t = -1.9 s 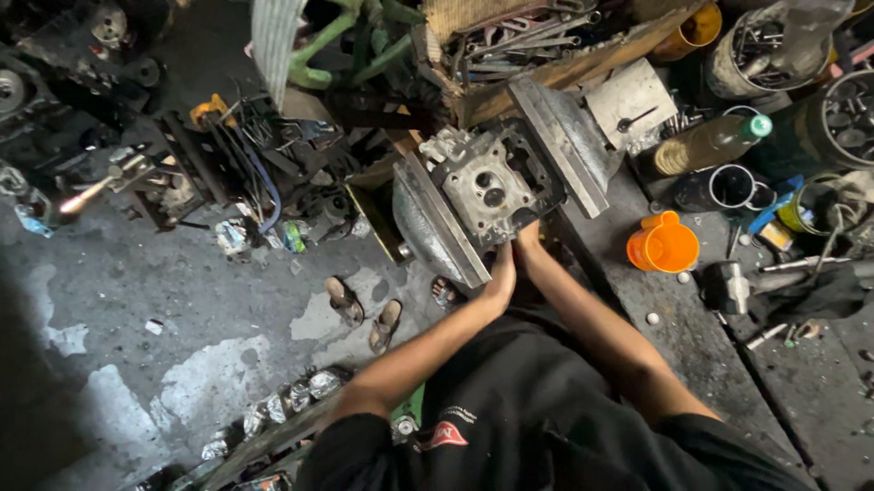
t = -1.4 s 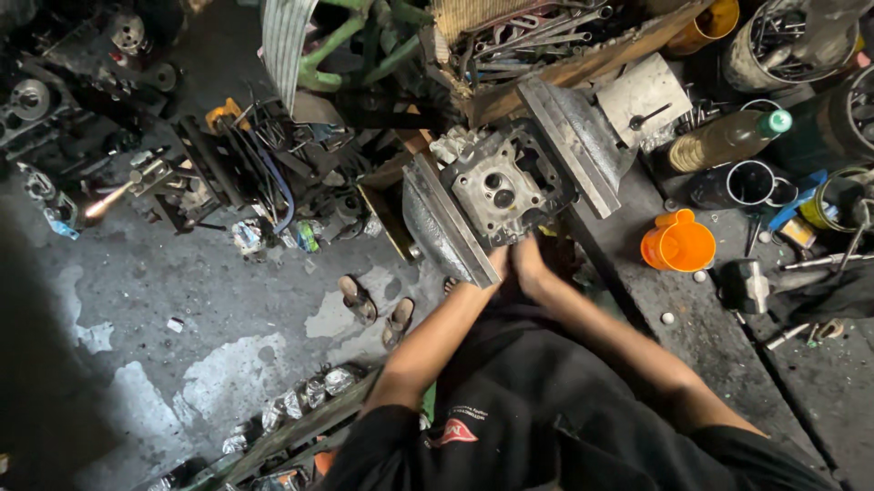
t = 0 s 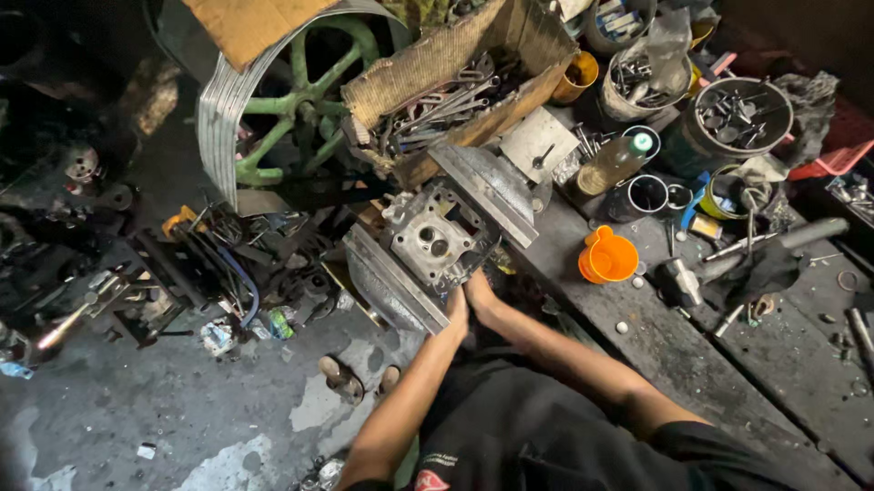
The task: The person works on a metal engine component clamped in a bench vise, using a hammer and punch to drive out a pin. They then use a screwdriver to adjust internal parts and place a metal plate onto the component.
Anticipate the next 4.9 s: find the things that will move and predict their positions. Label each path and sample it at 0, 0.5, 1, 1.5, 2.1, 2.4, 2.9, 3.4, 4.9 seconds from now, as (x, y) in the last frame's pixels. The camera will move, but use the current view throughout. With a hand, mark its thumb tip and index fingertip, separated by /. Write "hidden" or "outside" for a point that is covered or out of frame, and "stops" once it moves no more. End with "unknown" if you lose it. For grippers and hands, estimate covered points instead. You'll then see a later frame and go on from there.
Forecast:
left hand: (452, 263)/(451, 265) (460, 272)/(459, 267) (458, 275)/(458, 274) (449, 266)/(453, 266) (453, 275)/(455, 274) (448, 264)/(451, 264) (448, 266)/(451, 266) (454, 272)/(452, 274) (349, 307)/(351, 298)
right hand: (464, 254)/(451, 250) (464, 242)/(450, 237) (458, 247)/(450, 241) (465, 252)/(452, 248) (460, 259)/(450, 258) (469, 263)/(455, 261) (466, 262)/(455, 258) (457, 254)/(447, 250) (470, 266)/(468, 256)

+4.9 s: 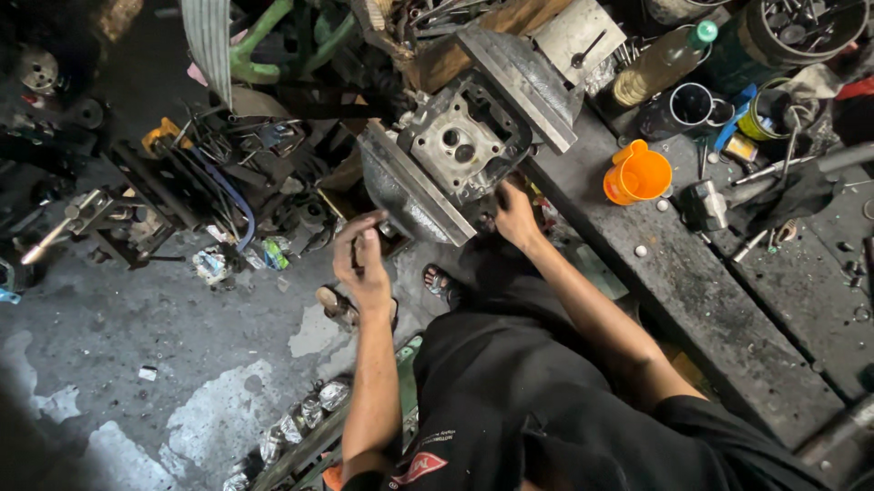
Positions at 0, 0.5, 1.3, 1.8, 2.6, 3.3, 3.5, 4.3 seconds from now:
left hand: (368, 232)/(370, 222) (403, 162)/(391, 153) (346, 110)/(355, 110) (353, 69)/(364, 73) (330, 145)/(306, 113) (370, 268)/(363, 267) (399, 227)/(395, 231) (643, 190)/(636, 203)
right hand: (489, 193)/(488, 183) (488, 216)/(488, 209) (469, 222)/(467, 219) (451, 246)/(450, 244) (481, 287)/(494, 280) (487, 292)/(496, 289) (500, 294)/(507, 293) outside

